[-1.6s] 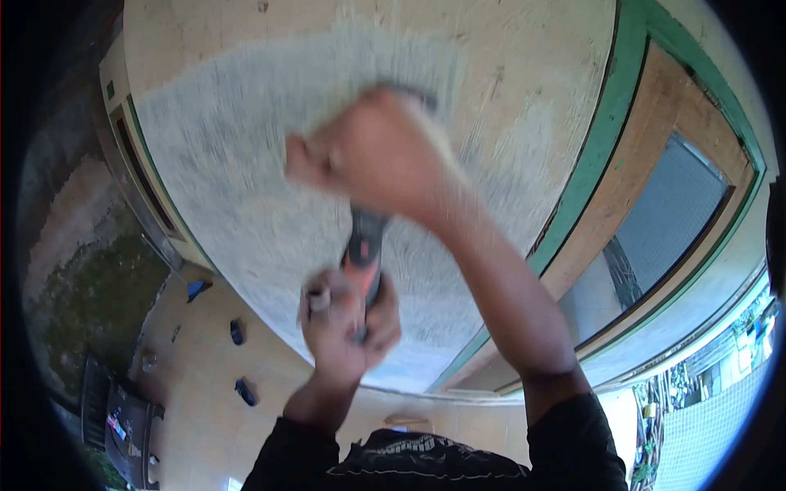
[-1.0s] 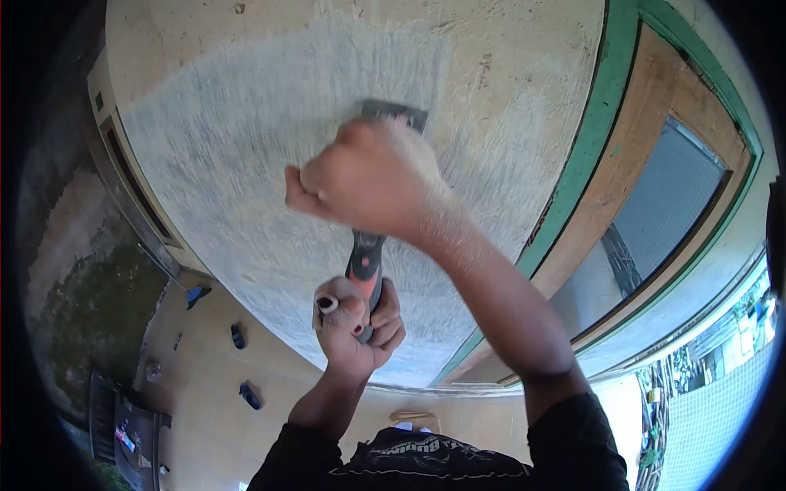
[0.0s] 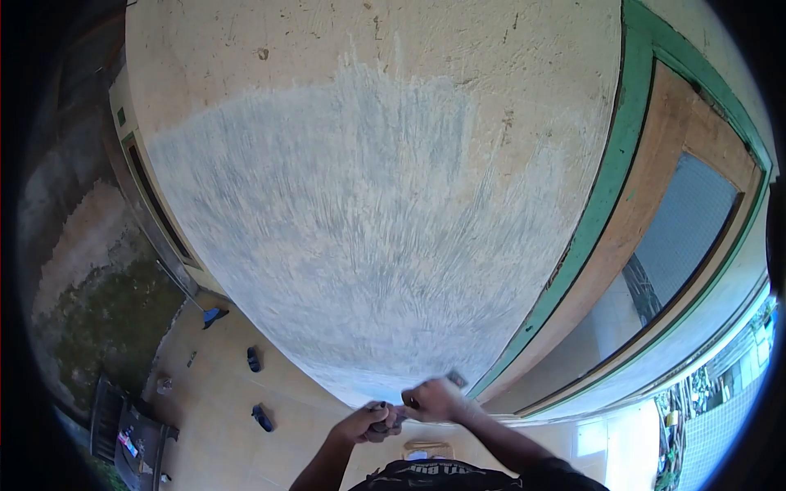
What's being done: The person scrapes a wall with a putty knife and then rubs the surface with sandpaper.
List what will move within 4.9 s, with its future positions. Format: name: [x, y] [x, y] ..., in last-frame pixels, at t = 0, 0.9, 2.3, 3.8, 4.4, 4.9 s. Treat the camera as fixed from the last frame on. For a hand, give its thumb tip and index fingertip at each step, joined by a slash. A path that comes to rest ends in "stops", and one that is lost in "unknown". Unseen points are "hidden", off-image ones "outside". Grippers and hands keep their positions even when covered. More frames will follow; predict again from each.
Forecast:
putty knife with black and orange handle: [411, 406] [452, 429] [477, 432] [496, 455] [495, 454] [494, 449]
folded piece of sandpaper: [377, 409] [434, 443] [362, 320] [453, 106] [450, 242] [444, 169]
left hand: [382, 408]/[389, 425] [434, 425]/[439, 431] [359, 325]/[358, 304] [458, 145]/[466, 99] [439, 265]/[455, 242] [447, 185]/[454, 143]
right hand: [400, 410]/[416, 404] [436, 424]/[440, 435] [461, 435]/[477, 440] [485, 456]/[490, 459] [490, 454]/[483, 459] [490, 451]/[481, 456]

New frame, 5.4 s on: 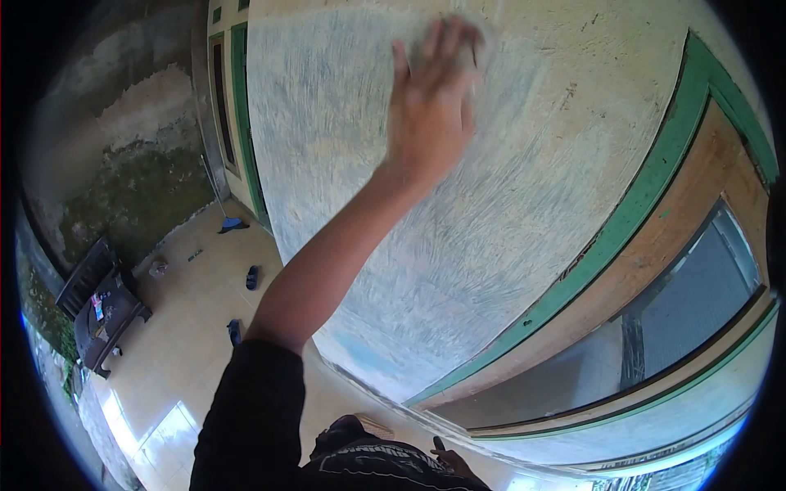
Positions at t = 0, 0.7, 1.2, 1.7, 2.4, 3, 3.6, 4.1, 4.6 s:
putty knife with black and orange handle: [441, 449] [436, 454] [435, 450] [437, 460] [436, 459] [439, 464] [435, 465] [438, 450] [438, 461]
folded piece of sandpaper: [462, 47] [465, 96] [491, 38] [485, 48] [532, 247] [572, 197] [486, 171] [475, 164] [461, 202]
left hand: [471, 88]/[493, 56] [453, 116]/[477, 97] [481, 72]/[505, 49] [475, 81]/[498, 57] [516, 263]/[543, 251] [556, 223]/[582, 207] [472, 205]/[495, 167] [463, 182]/[485, 147] [464, 224]/[473, 197]
right hand: [445, 451]/[432, 450] [452, 443]/[442, 446] [455, 443]/[447, 447] [446, 452]/[438, 457] [440, 467]/[435, 473] [441, 471]/[438, 479] [430, 454]/[432, 464] [432, 449]/[435, 459] [432, 461]/[432, 468]

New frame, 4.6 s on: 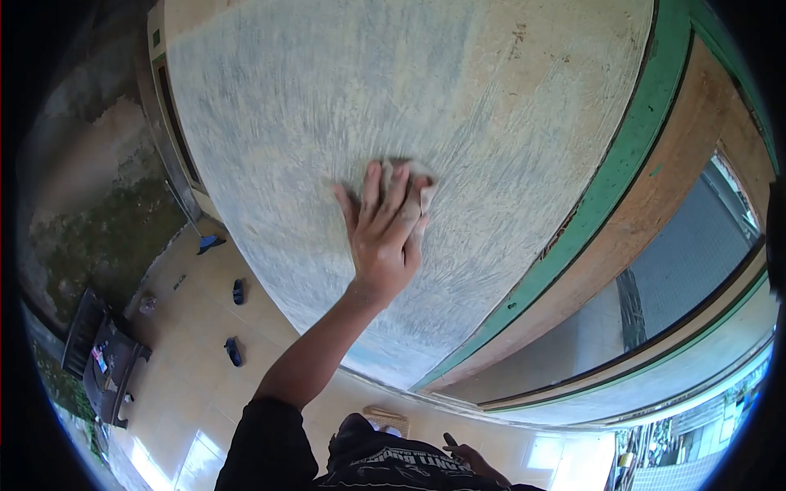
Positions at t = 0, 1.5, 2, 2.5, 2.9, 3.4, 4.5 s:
folded piece of sandpaper: [410, 188] [479, 99] [473, 107] [444, 175] [447, 169] [441, 213] [461, 232]
left hand: [418, 213]/[423, 181] [470, 143]/[497, 101] [467, 157]/[490, 116] [441, 206]/[469, 176] [449, 199]/[467, 176] [409, 244]/[437, 215] [467, 180]/[483, 135]
right hand: [447, 447]/[449, 454] [437, 437]/[448, 445] [437, 439]/[449, 449] [432, 449]/[444, 458] [434, 455]/[436, 460] [428, 462]/[433, 470] [435, 446]/[444, 456]

